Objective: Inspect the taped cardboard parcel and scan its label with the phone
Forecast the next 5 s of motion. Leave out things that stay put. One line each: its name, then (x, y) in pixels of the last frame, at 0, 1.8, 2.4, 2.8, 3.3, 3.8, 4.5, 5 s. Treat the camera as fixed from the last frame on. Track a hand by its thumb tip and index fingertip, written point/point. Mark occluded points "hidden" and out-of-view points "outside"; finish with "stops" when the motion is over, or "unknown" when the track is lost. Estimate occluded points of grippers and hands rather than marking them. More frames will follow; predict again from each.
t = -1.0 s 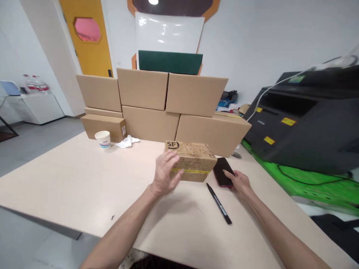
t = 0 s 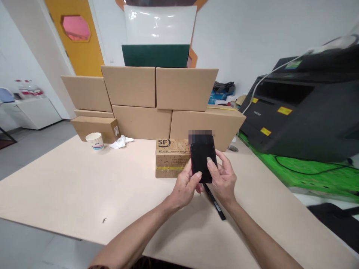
SF cardboard parcel with yellow tape: (176, 158) (176, 158) (176, 158) (177, 160) (172, 147) (181, 150) (185, 151) (187, 156)
black smartphone with red edge: (203, 157) (218, 170) (216, 170) (219, 169) stops
left hand: (204, 172)/(201, 156) (174, 155)/(171, 144) (150, 150)/(146, 141) (167, 170)/(159, 146) (148, 149)/(158, 149) (154, 152)/(163, 164) (165, 166)/(166, 150) (176, 175)/(171, 149)
right hand: (208, 160)/(211, 151) (221, 170)/(225, 167) (223, 171)/(228, 168) unknown

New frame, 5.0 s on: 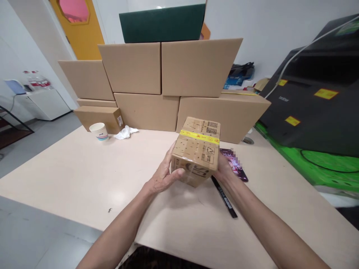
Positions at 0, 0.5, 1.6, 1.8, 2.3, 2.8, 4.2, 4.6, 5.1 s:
SF cardboard parcel with yellow tape: (196, 149) (182, 151) (192, 156) (191, 156) (187, 156) (192, 151) (192, 159) (191, 159) (207, 154)
left hand: (183, 170)/(177, 141) (162, 147)/(170, 142) (162, 151)/(167, 138) (177, 157)/(166, 136) (165, 147)/(167, 138) (171, 150)/(163, 136) (176, 156)/(178, 141) (159, 143)/(178, 145) (195, 185)/(183, 144)
right hand: (206, 145)/(202, 149) (205, 144)/(200, 142) (211, 145)/(209, 138) (198, 154)/(207, 139) (215, 149)/(205, 139) (216, 147)/(216, 133) (208, 157)/(205, 133) (208, 155)/(209, 137) (220, 140)/(208, 136)

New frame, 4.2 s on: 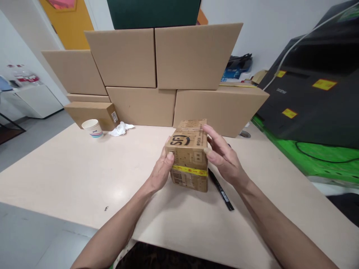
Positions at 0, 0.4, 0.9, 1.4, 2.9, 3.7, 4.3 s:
SF cardboard parcel with yellow tape: (188, 155) (186, 155) (203, 149) (173, 145) (177, 147) (192, 154) (188, 144)
left hand: (172, 152)/(174, 137) (155, 139)/(174, 140) (192, 181)/(180, 139) (161, 145)/(165, 138) unknown
right hand: (205, 152)/(202, 127) (205, 151)/(206, 132) (217, 134)/(205, 131) (200, 144)/(189, 136) (193, 150)/(185, 134) (217, 134)/(208, 125) (216, 143)/(207, 125)

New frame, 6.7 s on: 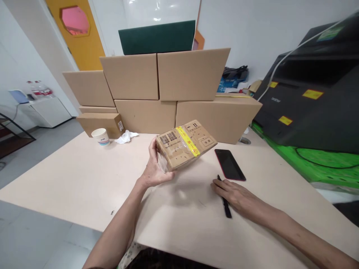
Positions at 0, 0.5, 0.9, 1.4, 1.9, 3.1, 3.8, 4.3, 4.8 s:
SF cardboard parcel with yellow tape: (185, 145) (187, 149) (191, 152) (191, 153) (192, 153) (190, 153) (184, 149) (174, 155) (173, 156)
black smartphone with red edge: (229, 164) (229, 164) (229, 164) (229, 164) (229, 164) (227, 160) (224, 168) (189, 170) (188, 169)
black marker pen: (224, 197) (239, 187) (270, 191) (276, 202) (221, 205) (217, 205) stops
left hand: (179, 174)/(158, 136) (172, 175)/(158, 137) (173, 176)/(164, 139) (173, 175)/(167, 140) (173, 175)/(166, 139) (174, 175)/(164, 139) (173, 173)/(159, 137) (175, 173)/(162, 138) (175, 173)/(162, 138)
right hand: (228, 192)/(210, 190) (226, 185)/(227, 190) (233, 180)/(231, 179) (233, 179)/(229, 178) (226, 201)/(208, 198) (227, 157)/(232, 160) (231, 169)/(237, 155) (203, 167)/(205, 155) (200, 165)/(203, 154)

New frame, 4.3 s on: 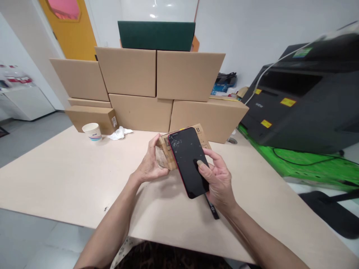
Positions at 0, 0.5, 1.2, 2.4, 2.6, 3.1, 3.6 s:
SF cardboard parcel with yellow tape: (169, 152) (169, 152) (169, 152) (183, 146) stops
black smartphone with red edge: (190, 162) (189, 161) (189, 159) (227, 154) (222, 159) stops
right hand: (198, 162)/(200, 151) (196, 160)/(198, 151) (197, 159)/(199, 149) (229, 152)/(234, 155) (223, 153)/(230, 158) (224, 159)/(226, 158) (222, 159)/(225, 161)

